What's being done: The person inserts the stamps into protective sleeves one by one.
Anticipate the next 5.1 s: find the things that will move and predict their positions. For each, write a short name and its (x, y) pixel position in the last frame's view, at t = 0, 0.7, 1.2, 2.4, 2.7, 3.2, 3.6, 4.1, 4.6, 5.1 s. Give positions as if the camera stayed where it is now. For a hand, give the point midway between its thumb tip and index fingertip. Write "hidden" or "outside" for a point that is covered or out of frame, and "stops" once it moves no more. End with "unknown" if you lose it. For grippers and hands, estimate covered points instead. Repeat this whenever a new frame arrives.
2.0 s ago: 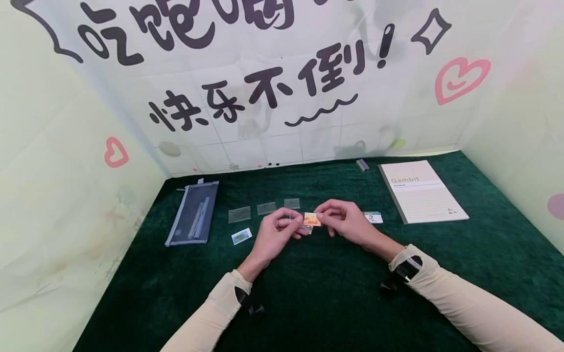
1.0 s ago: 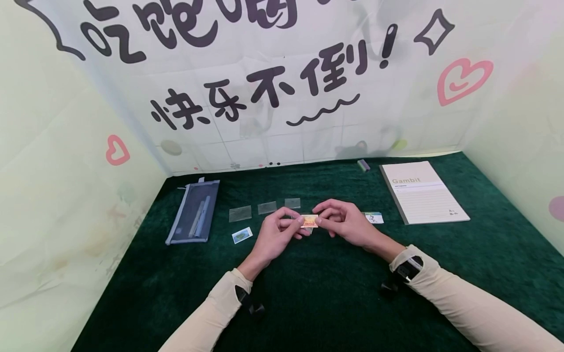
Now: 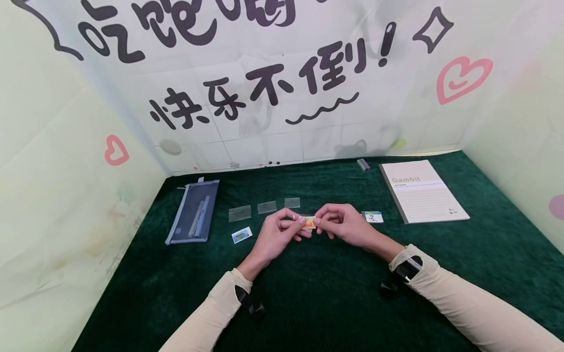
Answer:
orange stamp: (308, 223) (308, 223) (310, 225) (329, 217) hidden hidden hidden hidden hidden hidden
clear plastic stamp sleeve: (305, 222) (305, 222) (307, 224) (328, 217) hidden hidden hidden hidden hidden hidden
white stamp with reddish picture: (306, 228) (306, 228) (306, 228) (306, 228) (306, 228) (306, 226) (304, 226) (305, 218) (305, 211) (304, 209)
clear plastic stamp sleeve: (292, 202) (292, 202) (292, 202) (292, 202) (292, 202) (292, 202) (293, 202) (291, 204) (282, 208) (290, 217)
left hand: (304, 220) (305, 221) (308, 222) (298, 205) (296, 199) (295, 194) (291, 199) (290, 201) (293, 207) (292, 215)
right hand: (316, 220) (315, 223) (315, 220) (335, 214) (322, 218) (309, 227) (309, 228) (306, 218) (308, 210) (308, 209)

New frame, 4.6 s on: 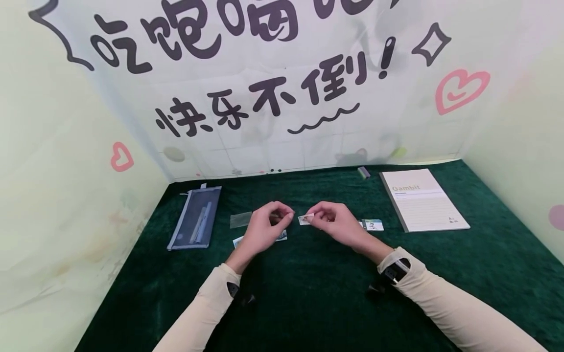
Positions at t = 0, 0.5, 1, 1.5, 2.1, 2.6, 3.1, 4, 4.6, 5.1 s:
white stamp with reddish picture: (306, 219) (305, 217) (307, 218) (304, 221) (303, 225) (304, 225) (304, 227) (304, 230) stops
clear plastic stamp sleeve: (284, 216) (291, 225) (290, 224) (289, 223) (290, 223) (291, 224) (293, 224) (293, 227) stops
left hand: (294, 214) (293, 222) (290, 222) (288, 219) (290, 220) (292, 222) (292, 222) (294, 224) stops
right hand: (308, 217) (309, 217) (311, 217) (308, 222) (307, 224) (306, 224) (306, 227) (305, 228) (306, 231) (306, 234)

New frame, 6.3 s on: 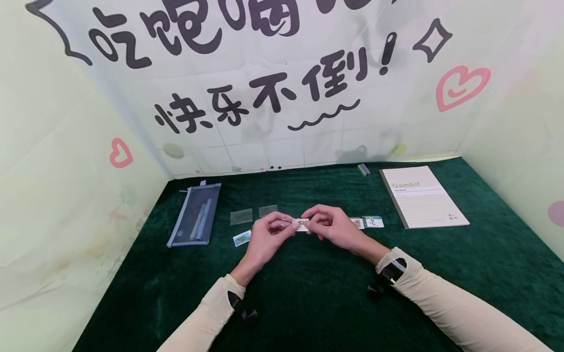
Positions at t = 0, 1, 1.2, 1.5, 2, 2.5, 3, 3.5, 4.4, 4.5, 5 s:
clear plastic stamp sleeve: (293, 225) (296, 227) (296, 227) (296, 227) (301, 221) (304, 222) (303, 224) (301, 226) hidden hidden hidden
left hand: (296, 222) (298, 227) (298, 227) (298, 226) (296, 220) (300, 221) (299, 224) (296, 218) (267, 210) stops
right hand: (305, 220) (305, 228) (305, 228) (305, 228) (308, 218) (310, 218) (308, 222) (305, 223) (282, 232) stops

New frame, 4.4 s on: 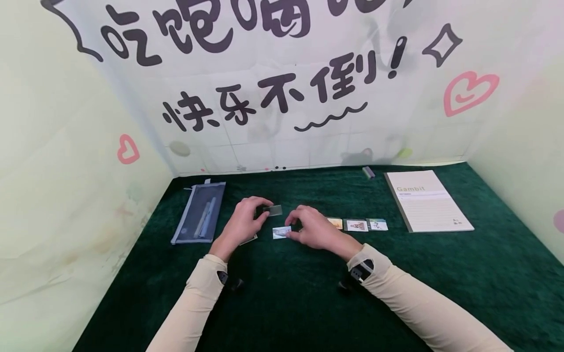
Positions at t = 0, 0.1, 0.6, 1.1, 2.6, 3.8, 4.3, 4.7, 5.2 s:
dark teal stamp: (281, 233) (281, 233) (280, 232) (285, 218) (320, 217) (319, 219) stops
clear plastic stamp sleeve: (273, 210) (273, 210) (274, 212) (268, 210) (298, 217) (301, 219) (301, 219) (303, 220) (305, 222)
left hand: (271, 210) (272, 210) (273, 212) (274, 209) (300, 213) (301, 215) (301, 215) (302, 217) (304, 219)
right hand: (286, 233) (286, 233) (283, 231) (288, 218) (324, 216) (324, 221) stops

